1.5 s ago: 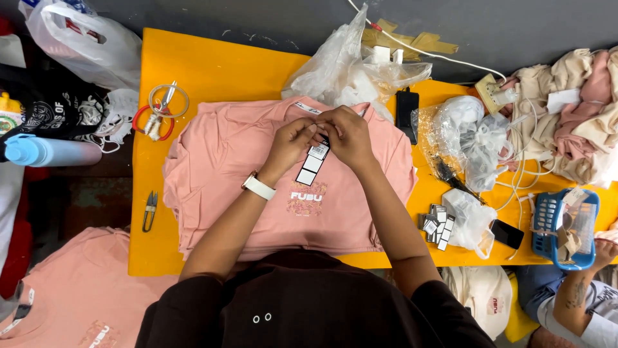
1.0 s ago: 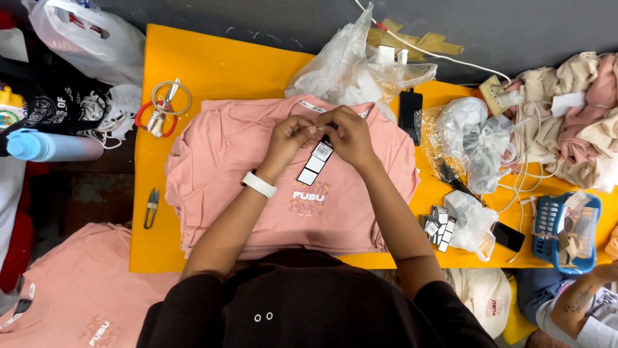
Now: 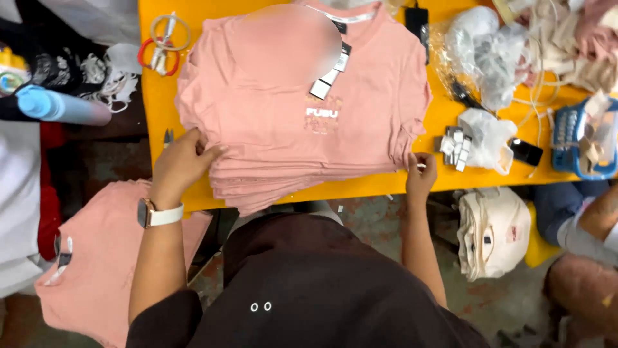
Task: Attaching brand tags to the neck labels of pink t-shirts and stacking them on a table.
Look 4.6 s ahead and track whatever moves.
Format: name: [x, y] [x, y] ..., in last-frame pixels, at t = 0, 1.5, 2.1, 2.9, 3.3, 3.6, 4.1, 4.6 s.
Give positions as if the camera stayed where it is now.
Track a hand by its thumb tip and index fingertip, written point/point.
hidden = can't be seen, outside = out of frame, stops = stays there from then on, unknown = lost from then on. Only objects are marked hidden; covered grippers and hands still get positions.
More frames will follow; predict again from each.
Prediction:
pink FUBU t-shirt: [304, 97] [218, 347] [36, 311] [113, 247] stops
long black-and-white hang tag: hidden hidden hidden hidden [464, 160] [464, 160] [467, 161] [452, 149]
small barcode tag: hidden hidden hidden hidden [419, 171] [420, 173] [433, 169] [459, 133]
left hand: [217, 144]/[203, 152] outside outside [222, 196]/[218, 183] [309, 153]/[310, 147] [413, 171]/[419, 165] [427, 169]/[425, 166] [458, 132]/[453, 132]
right hand: [415, 152]/[418, 156] [227, 217]/[224, 213] [142, 246]/[137, 245] [384, 192]/[384, 192] [432, 168]/[433, 171] [424, 172]/[430, 170] [466, 161]/[473, 164] [468, 146]/[469, 142]

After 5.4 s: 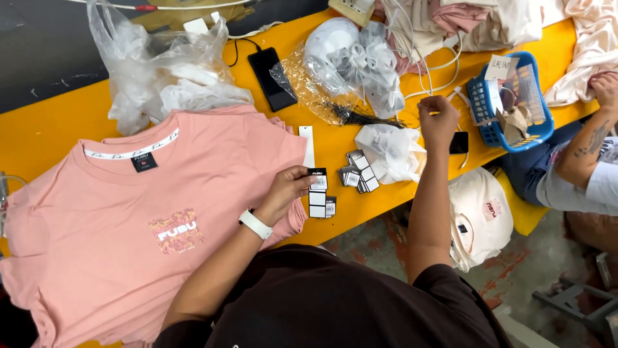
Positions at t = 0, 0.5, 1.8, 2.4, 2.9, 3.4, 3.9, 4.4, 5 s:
long black-and-white hang tag: [318, 194] [299, 240] [91, 299] [46, 304] [14, 329] outside [41, 289] [47, 288] [47, 288]
small barcode tag: [317, 179] [299, 215] [133, 247] [109, 240] [102, 248] [102, 242] [138, 223] hidden hidden
thin black tag string: [425, 108] [403, 117] [119, 179] [95, 245] [96, 248] [120, 232] [153, 178] [147, 171] [147, 168]
left hand: [316, 178]/[314, 174] [299, 213]/[297, 207] [138, 244]/[132, 230] [110, 238]/[98, 225] [106, 245]/[96, 240] [109, 247]/[109, 247] [142, 223]/[135, 212] [130, 175]/[136, 172] [128, 174]/[129, 176]
right hand: [418, 107]/[420, 102] [406, 111]/[408, 108] [125, 188]/[123, 178] [99, 245]/[91, 246] [102, 248]/[96, 252] [128, 230]/[124, 227] [164, 158]/[166, 159] [153, 170]/[140, 164] [153, 167]/[138, 163]

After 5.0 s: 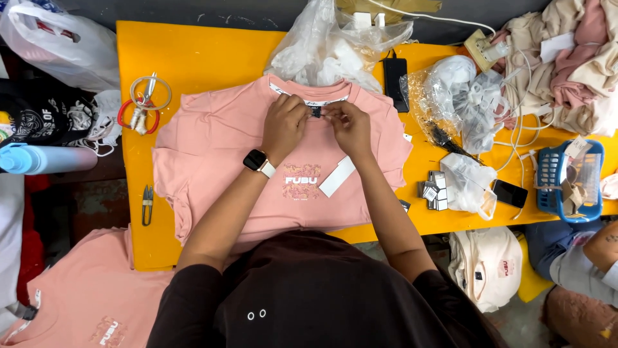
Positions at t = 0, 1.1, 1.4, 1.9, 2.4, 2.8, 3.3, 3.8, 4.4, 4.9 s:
long black-and-white hang tag: [337, 177] [344, 188] [336, 191] [285, 158] [293, 152] [293, 150] [298, 153] [301, 155] [303, 164] [322, 166]
small barcode tag: hidden hidden hidden [278, 141] [290, 135] [290, 136] [296, 140] [301, 142] [308, 152] [320, 148]
thin black tag string: [325, 115] [306, 108] [303, 105] [283, 110] [283, 118] [290, 121] [290, 122] [293, 126] [295, 131] [307, 129]
left hand: [308, 114]/[308, 115] [357, 156]/[358, 156] [353, 155]/[353, 155] [271, 150]/[279, 136] [282, 130]/[278, 124] [285, 125]/[285, 123] [290, 125]/[285, 117] [292, 129]/[293, 125] [288, 137]/[288, 133] [201, 232]/[188, 230]
right hand: [327, 116]/[323, 108] [306, 113]/[305, 107] [305, 109]/[303, 105] [292, 107]/[286, 103] [295, 111]/[287, 109] [301, 122]/[297, 113] [301, 123]/[301, 119] [295, 120]/[298, 123] [319, 160]/[327, 148] [350, 227]/[351, 217]

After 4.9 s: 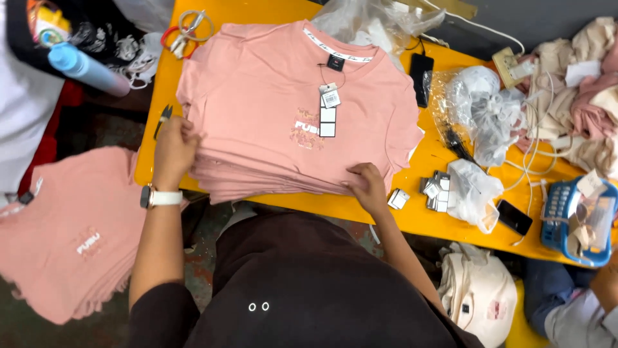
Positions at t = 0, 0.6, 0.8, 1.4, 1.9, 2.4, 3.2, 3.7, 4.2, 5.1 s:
pink FUBU t-shirt: [299, 111] [211, 194] [140, 275] [13, 218] [84, 215] stops
long black-and-white hang tag: [328, 114] [255, 165] hidden hidden hidden hidden hidden hidden hidden hidden
long black-and-white hang tag: hidden hidden hidden hidden hidden [442, 200] [442, 200] [453, 204] [408, 164] [352, 151]
small barcode tag: [330, 96] [241, 148] hidden hidden hidden hidden hidden hidden hidden hidden
small barcode tag: hidden hidden hidden hidden hidden [394, 201] [403, 206] [421, 200] [412, 151] [357, 139]
thin black tag string: hidden hidden hidden hidden hidden hidden hidden hidden [449, 147] [368, 144]
left hand: [202, 140]/[191, 134] outside/[3, 315] outside outside [141, 231]/[137, 225] [361, 214]/[369, 212] [406, 206]/[401, 202] [428, 197]/[422, 194] [415, 149]/[416, 135] [354, 144]/[359, 136]
right hand: [341, 182]/[344, 171] [359, 191]/[350, 183] [225, 195]/[221, 194] [114, 208]/[100, 211] [296, 241]/[299, 234] [398, 205]/[403, 209] [432, 211]/[433, 211] [450, 212]/[453, 214] [433, 161]/[436, 158] [367, 144]/[367, 144]

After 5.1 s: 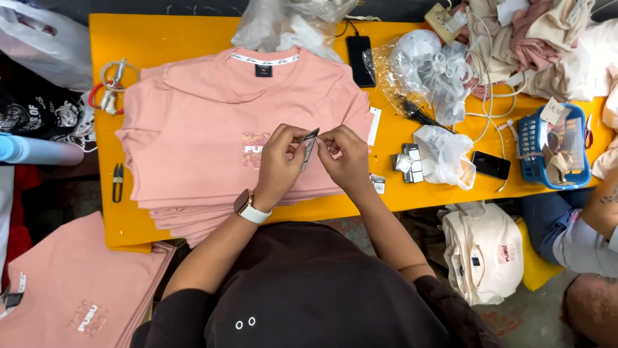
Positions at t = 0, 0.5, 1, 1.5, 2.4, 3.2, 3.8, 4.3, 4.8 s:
long black-and-white hang tag: [308, 150] [228, 133] [261, 118] [270, 121] [270, 121] [272, 123] [277, 98] [265, 120] [257, 103]
small barcode tag: [310, 136] [282, 118] [259, 104] [266, 104] [266, 104] [275, 106] [272, 101] [261, 99] [248, 96]
thin black tag string: [320, 138] [275, 129] [270, 75] [277, 69] [269, 70] [272, 80] [266, 71] [253, 70] [243, 63]
left hand: [306, 143]/[308, 134] [264, 134]/[272, 133] [254, 104]/[253, 89] [264, 72]/[261, 71] [253, 74]/[253, 70] [266, 126]/[277, 117] [291, 117]/[289, 116] [268, 96]/[270, 97] [242, 75]/[245, 75]
right hand: [319, 139]/[319, 139] [280, 130]/[275, 126] [283, 57]/[285, 54] [279, 72]/[276, 56] [277, 75]/[276, 65] [269, 78]/[271, 60] [261, 71]/[262, 54] [241, 63]/[239, 56] [245, 56]/[242, 55]

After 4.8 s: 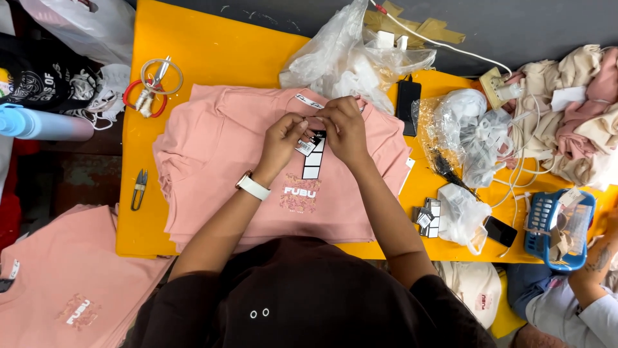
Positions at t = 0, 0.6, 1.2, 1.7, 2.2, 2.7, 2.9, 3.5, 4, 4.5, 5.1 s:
pink FUBU t-shirt: [280, 169] [280, 169] [280, 169] [280, 169] [280, 169] [289, 175] [292, 201] outside [52, 300] [59, 286] [59, 286]
long black-and-white hang tag: [314, 157] [313, 157] [314, 157] [316, 159] [321, 156] [322, 160] [268, 228] outside hidden hidden hidden
small barcode tag: [306, 146] [308, 144] [308, 143] [318, 148] [323, 148] [324, 152] hidden hidden hidden hidden hidden
thin black tag string: [313, 119] [311, 121] [310, 122] [309, 121] [314, 126] [315, 137] hidden hidden hidden hidden hidden
left hand: [305, 124]/[307, 124] [306, 122]/[304, 122] [309, 125]/[307, 126] [304, 122]/[306, 125] [247, 130]/[248, 126] [177, 220]/[165, 228] [88, 346]/[80, 340] outside outside [220, 314]/[226, 300] [371, 291]/[372, 282]
right hand: [320, 115]/[317, 115] [316, 118]/[316, 120] [315, 118]/[314, 122] [312, 118]/[309, 122] [372, 146]/[374, 149] [415, 212]/[414, 210] [477, 223]/[477, 211] [51, 252]/[27, 240] [175, 260]/[163, 243] [319, 281]/[317, 276] [397, 242]/[398, 245]

